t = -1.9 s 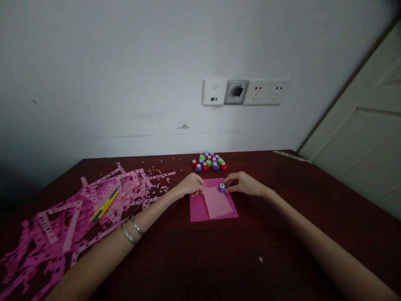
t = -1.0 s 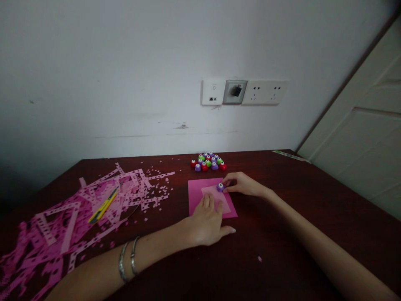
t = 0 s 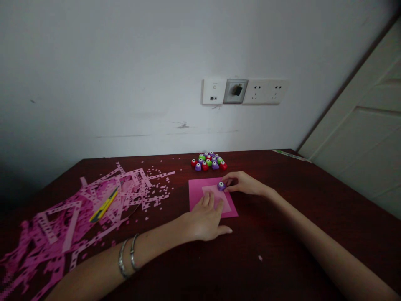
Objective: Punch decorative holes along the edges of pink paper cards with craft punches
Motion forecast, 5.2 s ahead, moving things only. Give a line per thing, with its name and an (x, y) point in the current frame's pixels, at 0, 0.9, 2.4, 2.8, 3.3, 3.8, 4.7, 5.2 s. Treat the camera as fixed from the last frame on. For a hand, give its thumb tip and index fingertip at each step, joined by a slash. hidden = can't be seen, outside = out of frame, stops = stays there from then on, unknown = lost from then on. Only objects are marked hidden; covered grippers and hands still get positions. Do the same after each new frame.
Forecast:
purple craft punch: (221, 186) (221, 186) (222, 187) (223, 186) (222, 186) (234, 179) (242, 174) (242, 174)
left hand: (233, 231)/(222, 201) (217, 178)/(212, 187) (226, 186)/(215, 188) (220, 187)/(215, 186) (221, 214)/(216, 195) (221, 215)/(216, 195) (220, 215)/(216, 193) (215, 201)/(214, 183)
right hand: (226, 191)/(220, 184) (225, 180)/(229, 184) (218, 183)/(231, 189) (227, 185)/(227, 182) (226, 190)/(221, 185) (237, 182)/(234, 178) (241, 169)/(241, 170) (225, 181)/(226, 184)

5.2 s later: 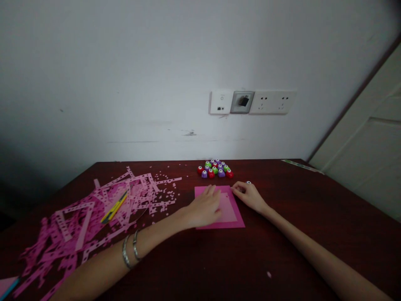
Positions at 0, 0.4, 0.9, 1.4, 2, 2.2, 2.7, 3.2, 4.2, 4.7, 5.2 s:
red craft punch: (200, 170) (200, 170) (199, 169) (198, 169) (206, 173) (211, 176) (220, 183) (224, 188) (237, 192) stops
left hand: (221, 209)/(221, 191) (192, 169)/(192, 166) (199, 173)/(199, 170) (199, 171)/(197, 170) (208, 175)/(207, 173) (212, 180)/(211, 177) (219, 188)/(219, 184) (223, 192)/(224, 189) (209, 195)/(210, 195) stops
right hand: (232, 189)/(233, 193) (232, 188)/(233, 193) (232, 188)/(233, 193) (232, 189)/(233, 193) (232, 188)/(233, 192) (231, 188)/(232, 192) (230, 188)/(227, 183) (229, 192)/(227, 189) (240, 197)/(237, 193) (239, 200)/(237, 196) (239, 200)/(236, 196)

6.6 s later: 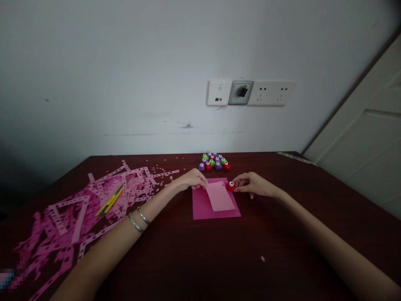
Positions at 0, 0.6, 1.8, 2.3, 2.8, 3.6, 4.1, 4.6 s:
left hand: (207, 186)/(208, 187) (207, 185)/(209, 186) (236, 228)/(223, 197) (236, 219)/(226, 191) (225, 179)/(219, 188) (235, 191)/(224, 194) (234, 193)/(224, 195) (227, 182)/(219, 187)
right hand: (235, 191)/(229, 186) (234, 192)/(229, 187) (233, 193)/(229, 189) (233, 193)/(228, 186) (229, 184)/(240, 194) (228, 190)/(237, 197) (229, 191)/(238, 196) (228, 186)/(239, 195)

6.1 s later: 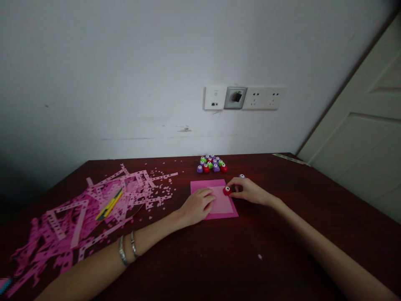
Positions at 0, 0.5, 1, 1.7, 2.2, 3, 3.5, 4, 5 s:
left hand: (211, 204)/(218, 199) (212, 204)/(218, 199) (214, 187)/(215, 193) (215, 186)/(217, 192) (232, 194)/(222, 195) (229, 191)/(223, 194) (226, 193)/(223, 195) (228, 192)/(222, 195) (223, 213)/(221, 191)
right hand: (229, 195)/(226, 189) (229, 195)/(225, 189) (227, 184)/(233, 195) (224, 188)/(235, 200) (222, 187)/(233, 199) (221, 189)/(233, 197) (221, 192)/(231, 197) (223, 193)/(232, 196) (229, 194)/(226, 190)

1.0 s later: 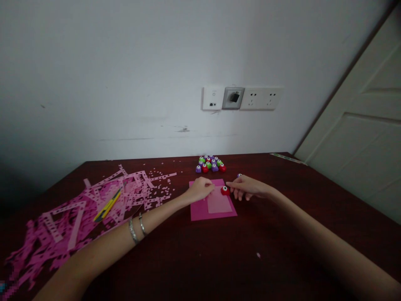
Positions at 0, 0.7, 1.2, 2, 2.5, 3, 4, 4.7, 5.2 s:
left hand: (213, 186)/(214, 193) (214, 186)/(215, 192) (230, 193)/(221, 194) (228, 190)/(222, 193) (224, 192)/(221, 194) (227, 191)/(221, 195) (222, 212)/(220, 191) stops
right hand: (226, 183)/(232, 194) (222, 187)/(233, 199) (221, 187)/(232, 198) (220, 189)/(232, 197) (220, 191)/(230, 196) (222, 192)/(231, 195) (227, 194)/(224, 190) stops

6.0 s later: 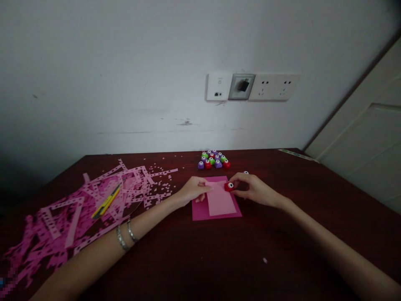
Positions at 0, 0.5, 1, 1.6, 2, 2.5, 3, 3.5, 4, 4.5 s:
red craft punch: (229, 186) (230, 188) (231, 189) (246, 187) (252, 188) (253, 186) (256, 185) stops
left hand: (213, 188)/(211, 192) (214, 189)/(212, 192) (214, 189)/(212, 192) (209, 188)/(208, 178) (216, 207)/(212, 194) (216, 208)/(212, 194) (216, 208)/(213, 193) (210, 185)/(207, 183) (205, 168)/(197, 166) (203, 167)/(197, 168)
right hand: (233, 192)/(229, 186) (234, 193)/(231, 188) (236, 194)/(231, 188) (251, 190)/(246, 188) (257, 192)/(252, 189) (258, 189)/(255, 184) (229, 185)/(233, 192) stops

